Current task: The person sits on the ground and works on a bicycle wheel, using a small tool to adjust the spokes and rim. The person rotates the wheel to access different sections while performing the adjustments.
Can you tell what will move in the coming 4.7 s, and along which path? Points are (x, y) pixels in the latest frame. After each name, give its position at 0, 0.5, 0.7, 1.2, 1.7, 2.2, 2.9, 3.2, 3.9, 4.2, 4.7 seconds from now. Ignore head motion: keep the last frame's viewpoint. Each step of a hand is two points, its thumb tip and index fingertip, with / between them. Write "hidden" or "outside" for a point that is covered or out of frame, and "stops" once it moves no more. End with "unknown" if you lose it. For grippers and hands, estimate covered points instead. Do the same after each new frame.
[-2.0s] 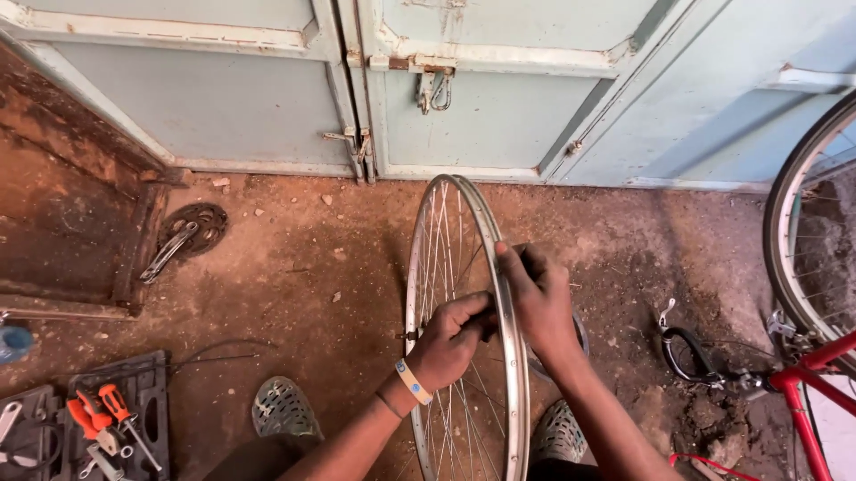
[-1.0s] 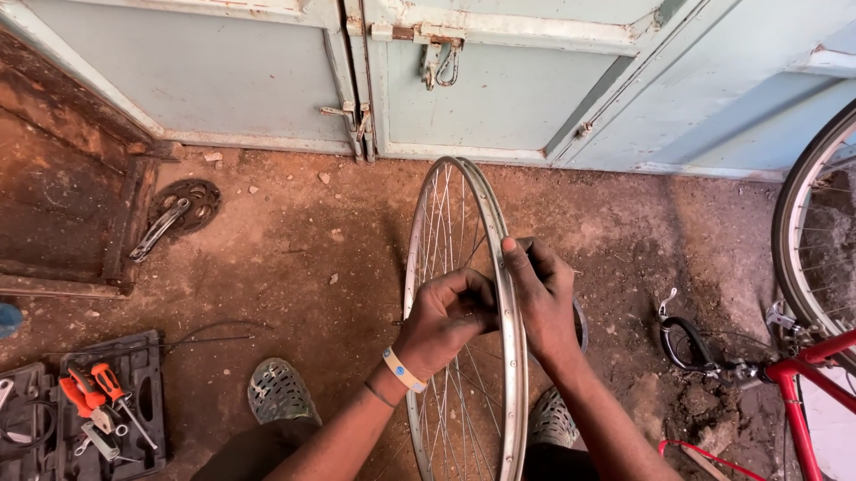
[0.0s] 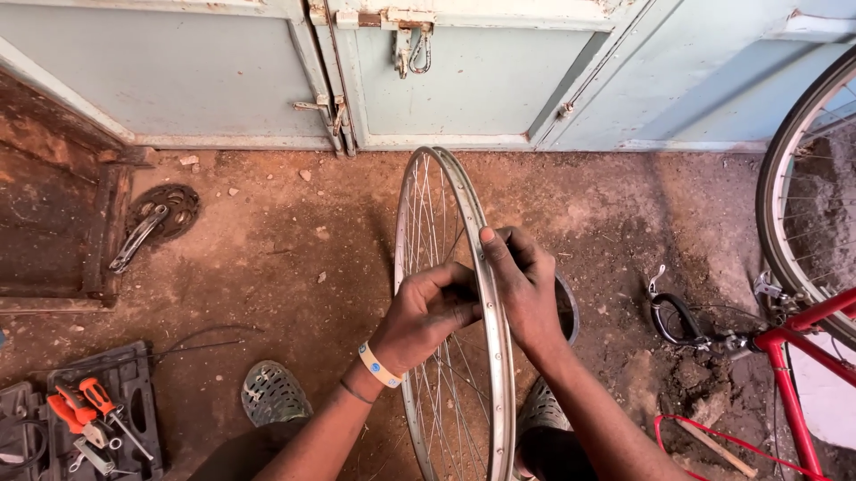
silver spoked bicycle wheel without tire: (455, 321) (453, 321) (454, 320) (455, 322) (455, 320) (456, 320) (455, 320) (453, 319) (439, 319) stops
left hand: (492, 306)/(488, 294) (490, 311)/(497, 306) (485, 309)/(497, 308) (485, 312)/(498, 306) (490, 312)/(496, 305) (481, 307)/(495, 306) (484, 309)/(495, 309) (480, 314)/(483, 309) (476, 308)/(469, 300) stops
right hand: (490, 235)/(486, 256) (481, 237)/(482, 258) (483, 236)/(481, 258) (488, 235)/(484, 254) (484, 236)/(482, 257) (488, 235)/(484, 255) (485, 237)/(483, 257) (473, 238)/(473, 259) (478, 313)/(472, 304) (474, 323)/(474, 323) (480, 309)/(475, 310)

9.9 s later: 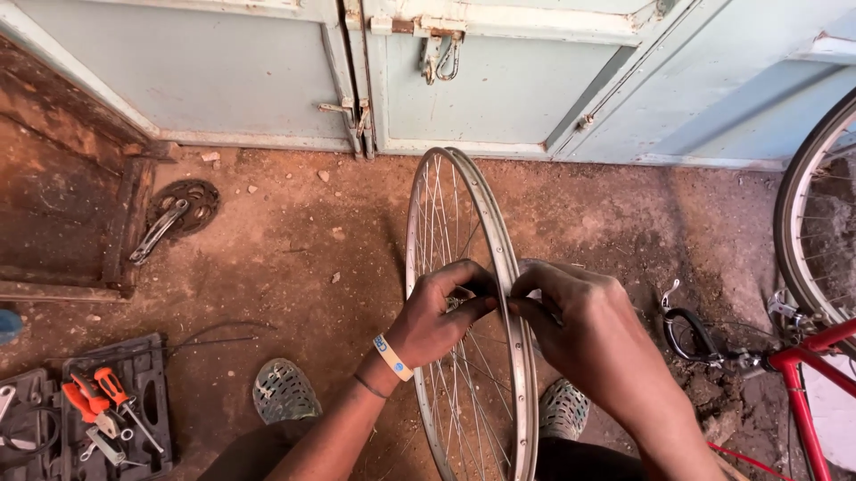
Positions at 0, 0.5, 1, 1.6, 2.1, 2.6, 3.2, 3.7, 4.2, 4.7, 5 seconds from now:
silver spoked bicycle wheel without tire: (472, 322) (475, 324) (472, 325) (470, 323) (471, 323) (469, 323) (468, 323) (470, 323) (469, 324) (459, 321) (469, 303)
dark oval parts bowl: (530, 281) (530, 281) (530, 281) (530, 281) (530, 281) (530, 281) (530, 281) (530, 281) (530, 281) (530, 281) (564, 305)
left hand: (499, 303)/(500, 300) (500, 308)/(503, 304) (498, 307)/(502, 303) (499, 307)/(502, 301) (501, 307)/(502, 305) (501, 308)/(502, 302) (499, 307)/(502, 301) (503, 309)/(504, 303) (497, 305)/(499, 303) (452, 273)/(472, 289) (467, 277)/(456, 306)
right hand: (511, 312)/(513, 309) (512, 311)/(502, 307) (508, 322)/(502, 312) (513, 315)/(513, 313) (511, 314)/(506, 310) (508, 321)/(506, 315) (513, 312)/(509, 308) (516, 311)/(500, 313) (537, 311)/(521, 305) (601, 260)/(590, 265) (589, 343)/(591, 346)

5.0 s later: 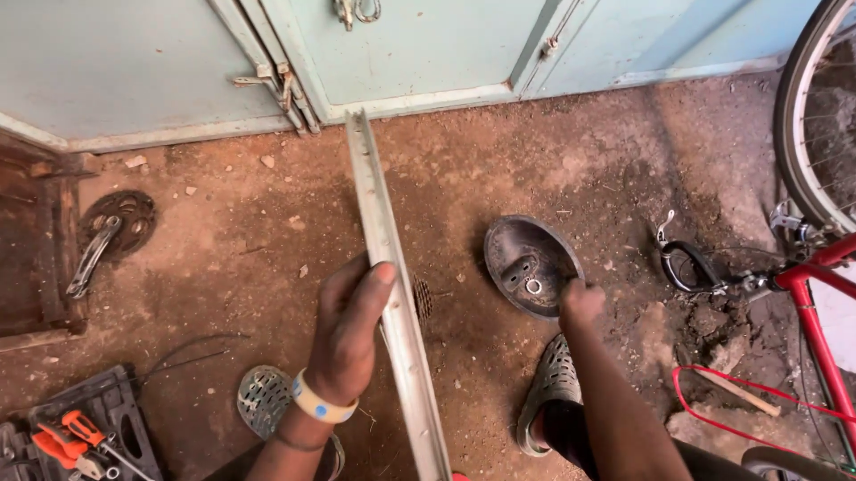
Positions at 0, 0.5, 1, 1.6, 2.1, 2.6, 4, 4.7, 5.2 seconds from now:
silver spoked bicycle wheel without tire: (399, 302) (401, 274) (403, 280) (444, 288) (457, 299) (433, 320) (408, 320) (403, 291) (393, 298)
dark oval parts bowl: (532, 267) (529, 268) (527, 318) (495, 287) (488, 288) (494, 283) (430, 334) stops
left hand: (388, 271)/(384, 307) (380, 279)/(399, 305) (384, 279)/(404, 305) (459, 316)/(456, 321) (482, 320)/(471, 320) (448, 288)/(444, 291) (415, 269)/(403, 277) (436, 263)/(461, 271) (444, 267)/(455, 261)
right hand: (577, 289)/(580, 291) (566, 291)/(581, 291) (554, 278)/(564, 288) (543, 272)/(539, 271) (531, 262)/(541, 264) (467, 300)/(466, 300) (446, 252)/(442, 232) (455, 259)/(444, 197) (478, 243)/(443, 195)

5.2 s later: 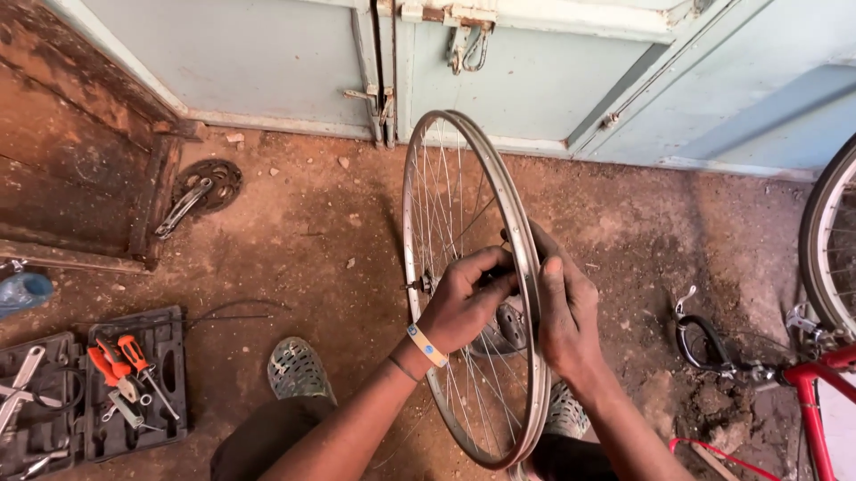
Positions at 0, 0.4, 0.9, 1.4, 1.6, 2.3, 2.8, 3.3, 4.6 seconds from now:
left hand: (522, 275)/(532, 272) (514, 281)/(532, 280) (517, 287)/(531, 291) (508, 281)/(527, 286) (510, 280)/(512, 279) (509, 290)/(524, 295) (507, 284)/(518, 287) (511, 282)/(516, 279) (502, 280)/(508, 277)
right hand: (557, 261)/(530, 222) (552, 267)/(528, 234) (543, 277)/(525, 241) (534, 271)/(517, 232) (532, 265)/(516, 224) (531, 270)/(518, 234) (529, 273)/(516, 234) (532, 269)/(520, 231) (516, 290)/(519, 265)

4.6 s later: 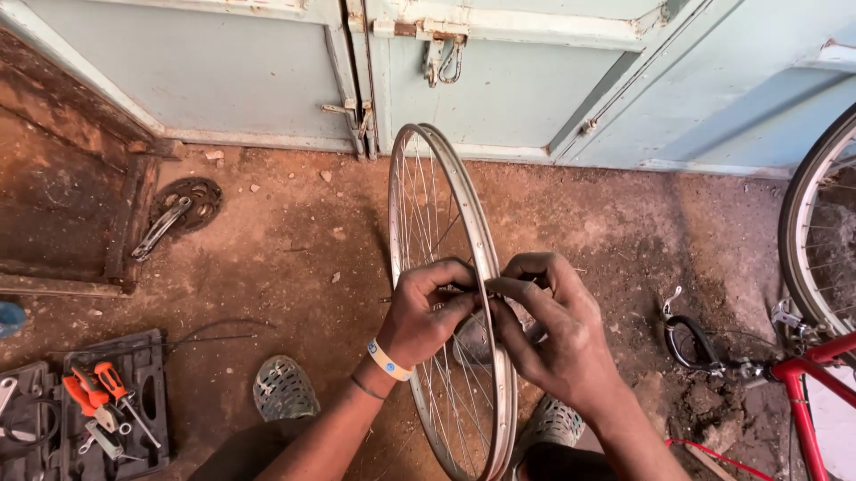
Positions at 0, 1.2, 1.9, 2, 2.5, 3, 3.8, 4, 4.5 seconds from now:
left hand: (480, 296)/(486, 293) (481, 304)/(482, 299) (488, 306)/(495, 297) (488, 307)/(499, 300) (499, 310)/(500, 307) (500, 314)/(500, 307) (500, 311)/(499, 302) stops
right hand: (492, 307)/(494, 282) (489, 309)/(492, 290) (498, 315)/(496, 293) (499, 312)/(500, 289) (508, 311)/(506, 294) (505, 314)/(504, 297) (510, 310)/(506, 295) (510, 310)/(509, 290) (505, 306)/(504, 287)

